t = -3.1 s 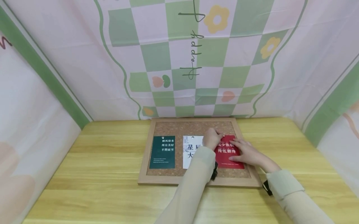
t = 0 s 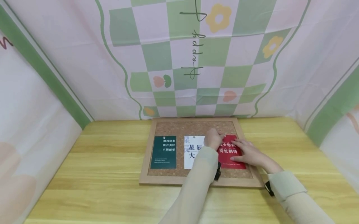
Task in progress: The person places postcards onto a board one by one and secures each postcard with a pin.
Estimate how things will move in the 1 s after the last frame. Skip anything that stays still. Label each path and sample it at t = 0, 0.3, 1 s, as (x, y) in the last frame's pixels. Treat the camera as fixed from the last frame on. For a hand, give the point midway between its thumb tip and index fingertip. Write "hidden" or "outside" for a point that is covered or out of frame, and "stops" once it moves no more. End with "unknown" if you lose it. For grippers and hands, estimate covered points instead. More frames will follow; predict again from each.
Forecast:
left hand: (231, 135) (230, 135) (213, 123)

